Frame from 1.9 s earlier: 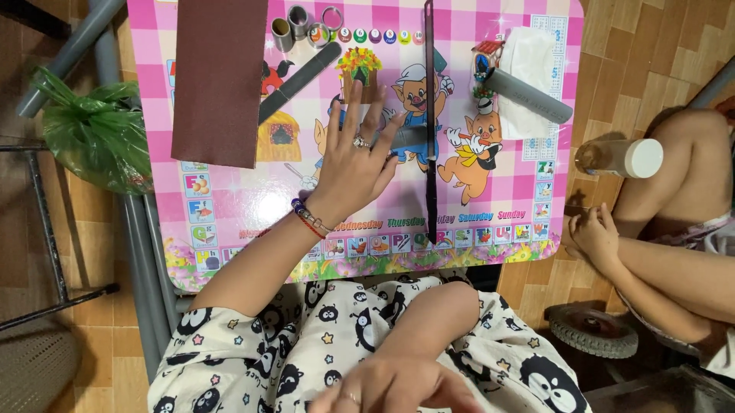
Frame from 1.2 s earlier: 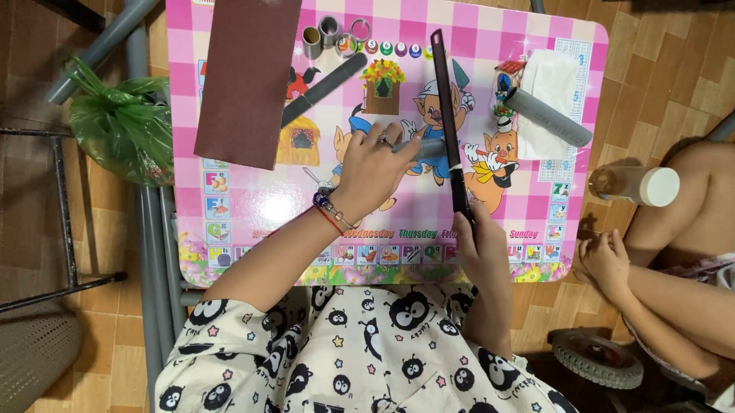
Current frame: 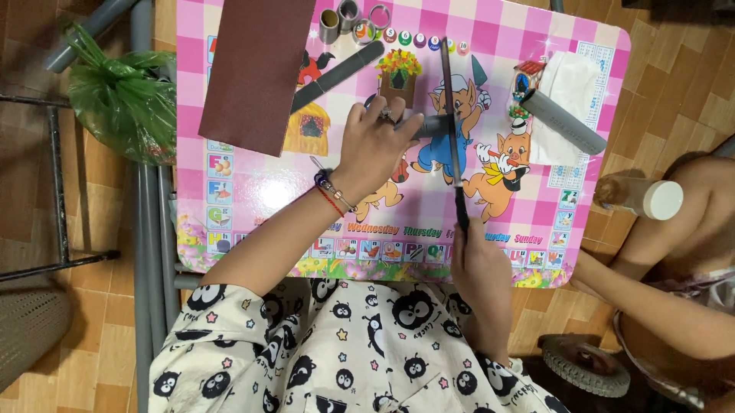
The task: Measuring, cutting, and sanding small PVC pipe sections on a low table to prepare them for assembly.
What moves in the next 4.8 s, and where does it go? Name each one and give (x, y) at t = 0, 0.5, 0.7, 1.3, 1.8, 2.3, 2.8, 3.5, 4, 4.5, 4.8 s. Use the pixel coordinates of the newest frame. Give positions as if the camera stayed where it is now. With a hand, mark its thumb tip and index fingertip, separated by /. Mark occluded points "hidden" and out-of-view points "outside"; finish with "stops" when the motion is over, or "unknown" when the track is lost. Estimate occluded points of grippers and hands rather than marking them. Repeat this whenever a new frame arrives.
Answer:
black-handled hacksaw: (454, 147) (456, 116) (458, 147) (453, 135) (454, 148) (456, 114) (456, 139) (461, 161) (480, 149) (458, 145) (456, 143)
gray PVC pipe section: (411, 127) (417, 132) (416, 137) (411, 129) (414, 139) (416, 140) (416, 139) (415, 140) (416, 136) (414, 144) (414, 142)
left hand: (416, 133)/(419, 117) (421, 140)/(425, 126) (422, 144)/(426, 129) (416, 136)/(413, 115) (419, 145)/(414, 133) (418, 150)/(418, 131) (415, 151)/(419, 127) (424, 145)/(422, 127) (417, 142)/(417, 121) (422, 147)/(431, 133) (423, 147)/(428, 132)
right hand: (458, 226)/(462, 229) (455, 202)/(459, 207) (457, 228)/(462, 231) (453, 231)/(462, 232) (454, 230)/(459, 231) (450, 199)/(455, 200) (451, 221)/(457, 223) (468, 242)/(464, 246) (486, 236)/(475, 236) (456, 229)/(455, 231) (453, 229)/(454, 229)

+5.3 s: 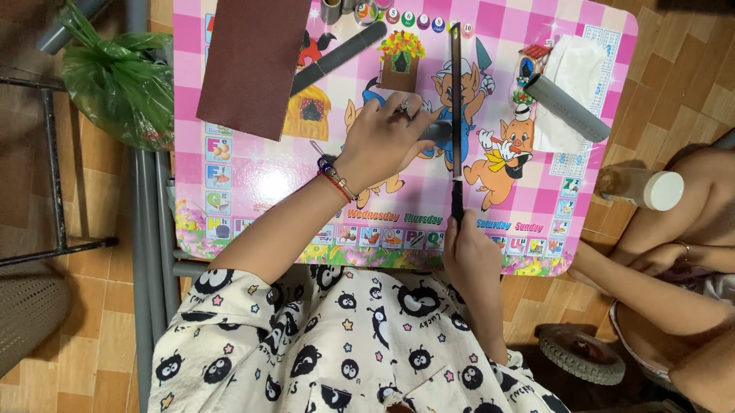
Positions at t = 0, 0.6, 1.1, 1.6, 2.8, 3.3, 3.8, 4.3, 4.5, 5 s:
black-handled hacksaw: (457, 133) (460, 124) (457, 108) (457, 131) (458, 123) (454, 129) (453, 110) (450, 122) (462, 92) (459, 98)
right hand: (453, 221)/(458, 223) (445, 210)/(448, 212) (446, 200)/(448, 205) (456, 219)/(455, 227) (452, 211)/(450, 215) (447, 213)/(453, 215) (444, 201)/(451, 203) (445, 204)/(449, 207) (447, 180)/(451, 181) (445, 186)/(451, 184)

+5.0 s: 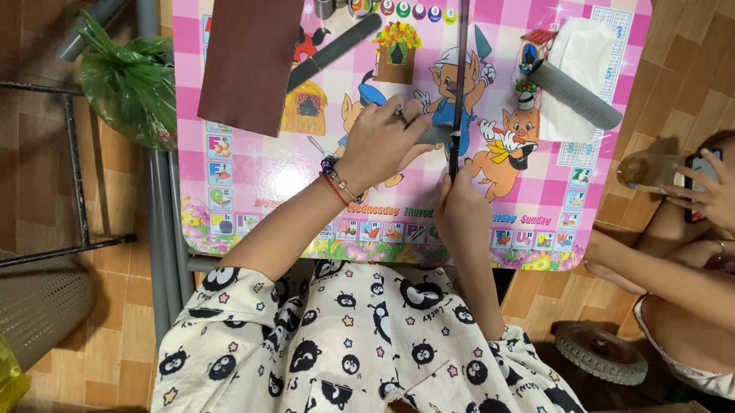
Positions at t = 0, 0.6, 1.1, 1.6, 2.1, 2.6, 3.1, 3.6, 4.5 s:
black-handled hacksaw: (459, 89) (453, 133) (459, 131) (450, 131) (473, 132) (457, 133) (453, 129) (535, 119) (460, 132)
gray PVC pipe section: (417, 133) (404, 109) (410, 106) (413, 108) (385, 75) (413, 112) stops
left hand: (433, 140)/(426, 119) (423, 117)/(414, 98) (430, 109)/(417, 87) (428, 114)/(413, 91) (400, 87)/(381, 57) (428, 125)/(411, 100) (426, 117)/(416, 88) (417, 116)/(413, 87) (426, 118)/(416, 90)
right hand: (447, 179)/(454, 177) (459, 226)/(449, 225) (462, 221)/(441, 233) (465, 216)/(466, 213) (465, 242)/(458, 237) (465, 227)/(459, 221) (462, 215)/(453, 212) (484, 214)/(471, 212) (464, 225)/(483, 186)

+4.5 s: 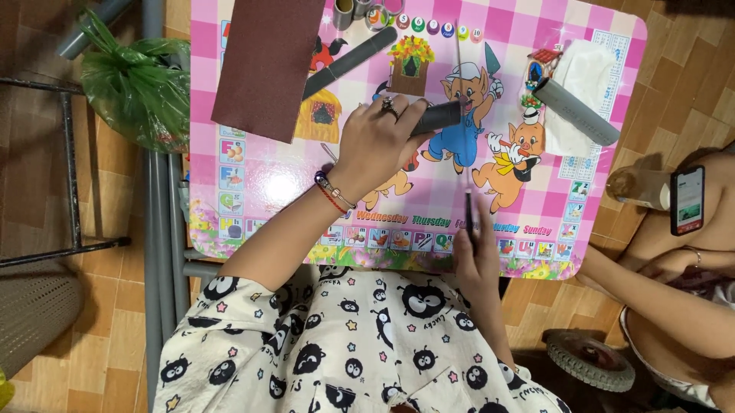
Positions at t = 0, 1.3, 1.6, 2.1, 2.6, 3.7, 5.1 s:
black-handled hacksaw: (465, 143) (558, 136) (503, 149) (649, 154) (519, 129) (581, 21) (557, 35)
gray PVC pipe section: (419, 120) (415, 117) (416, 118) (426, 130) (429, 147) (387, 71) (410, 105)
left hand: (433, 128)/(425, 101) (425, 125)/(424, 96) (425, 126)/(423, 102) (444, 141)/(442, 108) (446, 157)/(454, 133) (388, 89)/(372, 44) (419, 114)/(422, 73)
right hand: (466, 234)/(486, 196) (481, 233)/(494, 202) (461, 233)/(477, 201) (541, 239)/(568, 212) (488, 239)/(511, 208) (539, 120)/(573, 80) (529, 117)/(563, 77)

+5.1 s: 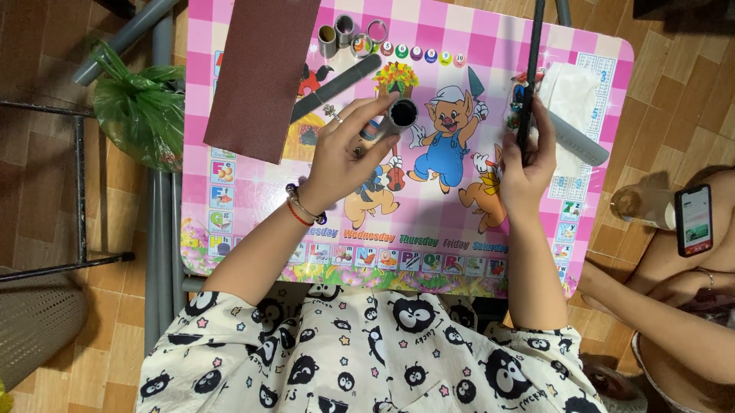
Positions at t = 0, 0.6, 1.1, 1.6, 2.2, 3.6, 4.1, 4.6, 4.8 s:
black-handled hacksaw: (534, 57) (483, 58) (475, 78) (483, 83) stops
gray PVC pipe section: (388, 124) (388, 128) (423, 158) (428, 152) (462, 136) (402, 145) (409, 143) (413, 142) (421, 150)
gray PVC pipe section: (571, 138) (571, 138) (571, 138) (571, 138) (571, 138) (562, 128) (625, 98) (638, 36) outside
left hand: (398, 133)/(398, 95) (399, 136)/(393, 101) (416, 166)/(411, 123) (418, 159)/(409, 118) (394, 138)/(398, 116) (413, 147)/(413, 133) (415, 140)/(410, 127) (420, 141)/(416, 129) (427, 149)/(421, 135)
right hand: (512, 134)/(541, 97) (491, 141)/(507, 106) (486, 151)/(476, 132) (427, 171)/(440, 150) (460, 159)/(472, 143) (519, 139)/(515, 126) (588, 105)/(629, 84) (646, 34)/(647, 20) outside

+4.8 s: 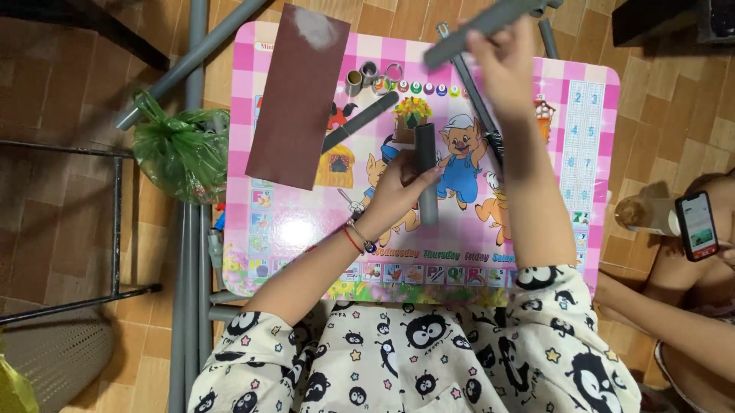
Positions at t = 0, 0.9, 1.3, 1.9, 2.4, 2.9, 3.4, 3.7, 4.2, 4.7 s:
gray PVC pipe section: (427, 174) (431, 175) (432, 174) (419, 157) (388, 154) (439, 169) (430, 189) (439, 181) (436, 191) (448, 189)
gray PVC pipe section: (487, 26) (375, 33) (363, 43) stops
white tissue wipe: hidden hidden hidden (609, 197) (605, 221) (575, 167) (457, 177) (505, 151) (458, 165) (492, 156)
left hand: (433, 173)/(426, 161) (438, 177)/(432, 161) (439, 175)/(433, 162) (428, 153)/(422, 142) (391, 130)/(410, 140) (447, 186)/(438, 155) (433, 198)/(442, 184) (431, 188)/(446, 168) (441, 201)/(445, 171) (439, 199)/(451, 174)
right hand: (476, 41)/(495, 11) (369, 65)/(370, 38) (429, 75)/(436, 19) (599, 213)/(614, 205) (631, 206)/(643, 205) (574, 191)/(597, 169) (460, 170)/(457, 168) (525, 134)/(509, 152) (480, 174)/(467, 155) (488, 162)/(501, 140)

